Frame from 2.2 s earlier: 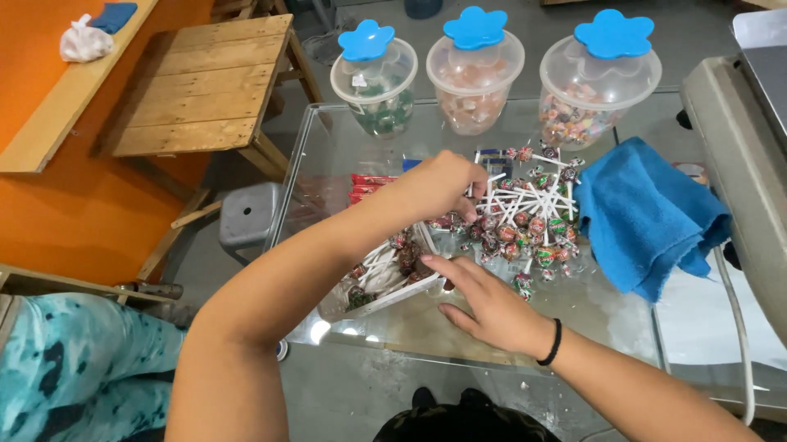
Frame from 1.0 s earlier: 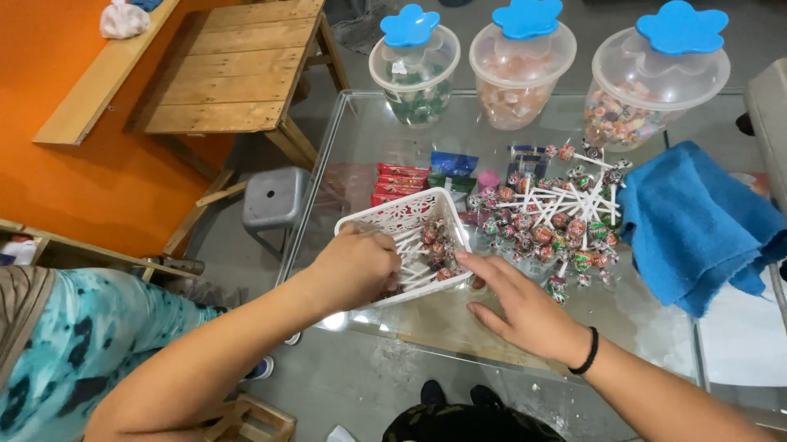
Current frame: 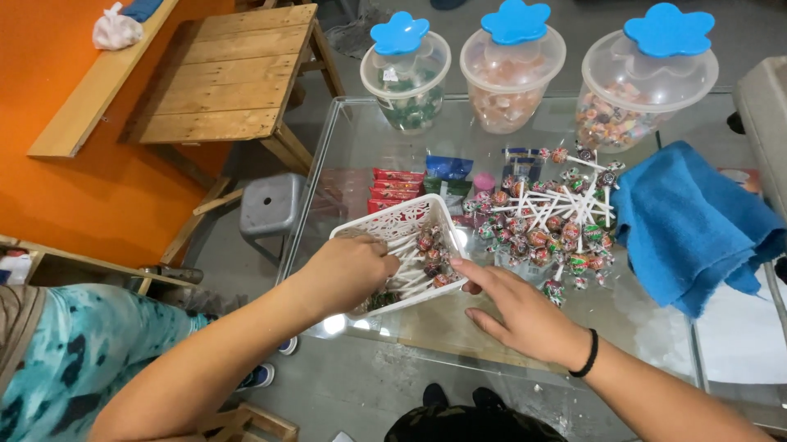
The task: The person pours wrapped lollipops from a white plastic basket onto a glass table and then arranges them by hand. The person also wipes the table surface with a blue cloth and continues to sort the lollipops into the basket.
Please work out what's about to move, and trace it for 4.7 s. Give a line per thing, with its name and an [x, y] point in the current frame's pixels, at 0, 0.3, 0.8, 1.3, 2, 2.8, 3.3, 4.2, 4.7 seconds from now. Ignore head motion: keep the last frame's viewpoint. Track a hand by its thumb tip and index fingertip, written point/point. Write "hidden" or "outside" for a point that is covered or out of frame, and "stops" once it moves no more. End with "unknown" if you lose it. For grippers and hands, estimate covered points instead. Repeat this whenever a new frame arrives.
small bunch of wrapped lollipops: hidden hidden hidden [537, 244] [390, 268] [393, 274] hidden hidden hidden
left hand: [373, 285]/[381, 269] [374, 291]/[378, 274] [514, 240]/[551, 230] [524, 248]/[544, 239] [378, 271]/[389, 271] [377, 271]/[394, 279] [430, 227]/[425, 222] [423, 215]/[417, 211] [396, 294]/[396, 287]

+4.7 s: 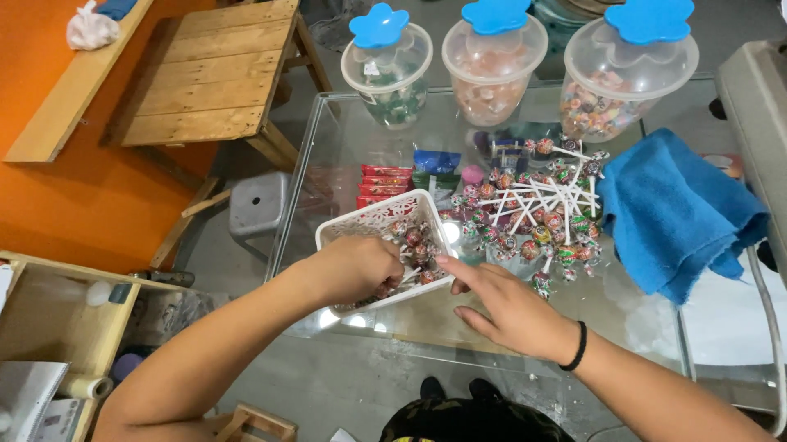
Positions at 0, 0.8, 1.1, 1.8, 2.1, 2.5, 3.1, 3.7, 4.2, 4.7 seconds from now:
left hand: [384, 293]/[384, 286] [395, 239]/[406, 228] [405, 235]/[412, 225] [363, 168]/[362, 162] [377, 181]/[377, 176] [384, 187]/[384, 180] [377, 185]/[377, 181] stops
right hand: [463, 309]/[442, 259] [463, 311]/[440, 263] [462, 310]/[440, 263] [494, 238]/[481, 226] [496, 227]/[471, 214] [477, 217]/[476, 208] [353, 265]/[350, 262] [364, 262]/[360, 256] [320, 287]/[318, 263] [353, 258]/[339, 249]

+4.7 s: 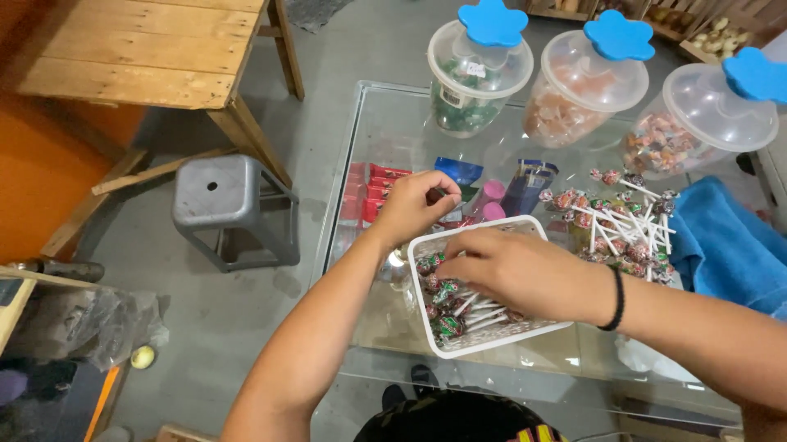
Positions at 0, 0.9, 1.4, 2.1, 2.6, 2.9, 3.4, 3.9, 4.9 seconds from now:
white plastic basket: [487, 286] [487, 286] [482, 285] [488, 285] [482, 285] [483, 286] [488, 286] [487, 287] [526, 296]
left hand: [456, 199]/[457, 194] [457, 200]/[458, 194] [462, 222]/[495, 200] [457, 240]/[495, 213] [456, 239]/[493, 213] [459, 238]/[494, 217] [459, 239]/[493, 216] [458, 241]/[495, 218] [622, 248]/[653, 255]
right hand: [467, 286]/[449, 275] [459, 293]/[443, 253] [611, 220]/[611, 199] [541, 235]/[525, 208] [497, 293]/[478, 275] [638, 229]/[599, 226] [607, 251]/[578, 239] [466, 314]/[465, 306] [687, 187]/[691, 183]

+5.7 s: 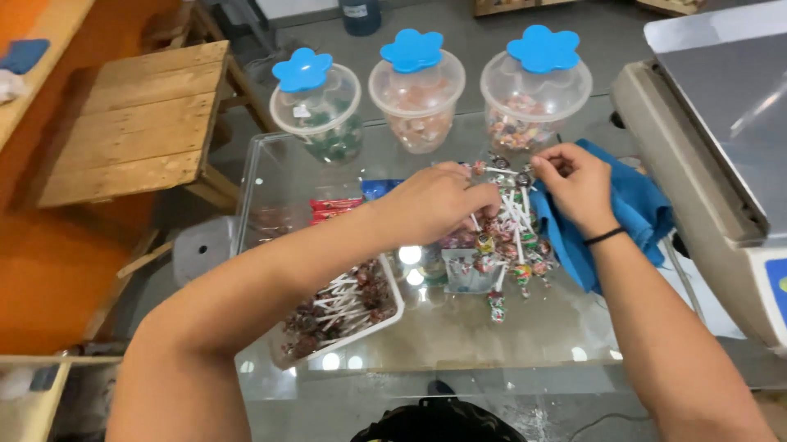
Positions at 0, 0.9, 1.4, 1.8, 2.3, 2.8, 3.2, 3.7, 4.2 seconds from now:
white plastic basket: [336, 307] [336, 307] [336, 307] [338, 286] [357, 256] [371, 240] stops
yellow-green wrapped lollipop: [484, 244] [371, 272] stops
left hand: [473, 227]/[485, 206] [361, 281]/[353, 269] [352, 272]/[343, 276] [367, 282]/[353, 273] [386, 252]/[374, 240] [445, 214]/[445, 207] [467, 194]/[474, 197] [401, 237]/[428, 222] [404, 251]/[415, 230]
right hand: [535, 160]/[539, 156] [529, 165]/[532, 168] [528, 169]/[531, 171] [529, 170]/[531, 173] [527, 169]/[532, 165] [531, 169]/[535, 165] [534, 168]/[537, 164] [528, 169]/[532, 166] [560, 161]/[563, 150]

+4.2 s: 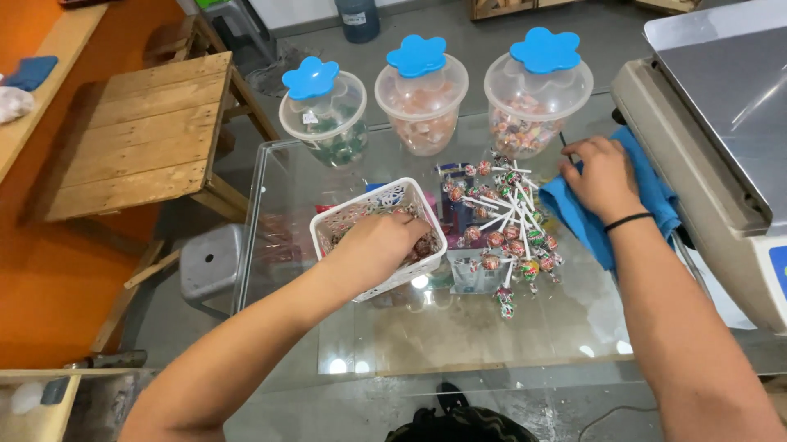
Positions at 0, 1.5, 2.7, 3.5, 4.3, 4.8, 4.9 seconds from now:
blue cloth: [610, 199] [601, 201] [586, 196] stops
red wrapped lollipop: hidden [471, 210] [391, 222] hidden hidden hidden hidden
left hand: [410, 253]/[419, 232] [473, 228]/[489, 193] [400, 236]/[398, 229] [379, 243]/[368, 264] [327, 217]/[333, 213] [306, 211]/[320, 211] [307, 212]/[320, 215]
right hand: [560, 160]/[562, 150] [582, 192]/[569, 178] [574, 194]/[564, 178] [570, 195]/[561, 178] [485, 286]/[474, 282] [380, 267]/[375, 272] [379, 268]/[375, 275]

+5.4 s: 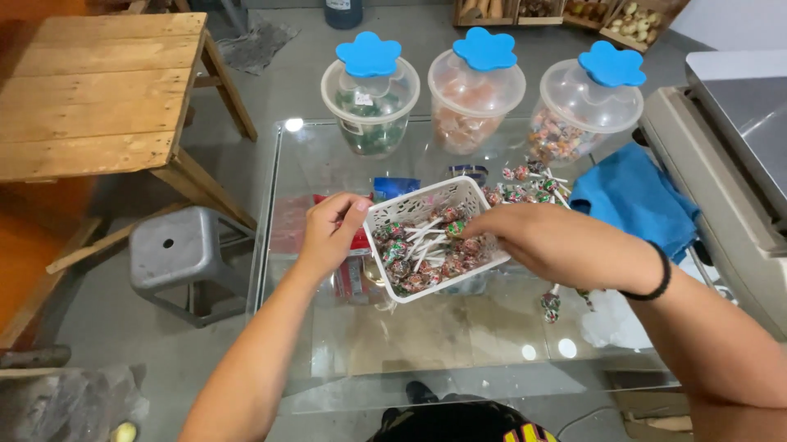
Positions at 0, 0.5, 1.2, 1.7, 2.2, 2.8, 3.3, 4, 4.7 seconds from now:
red-brown wrapped lollipop: hidden hidden hidden hidden hidden [579, 182] [458, 213] [403, 222] hidden
left hand: [364, 201]/[372, 210] [381, 219]/[397, 202] stops
right hand: [502, 247]/[472, 244] [561, 302]/[545, 300] [460, 260]/[454, 257] [526, 222]/[499, 207] [575, 250]/[549, 239] [572, 202]/[574, 155] [457, 227]/[426, 206] [402, 227]/[400, 214] [545, 268]/[541, 249]

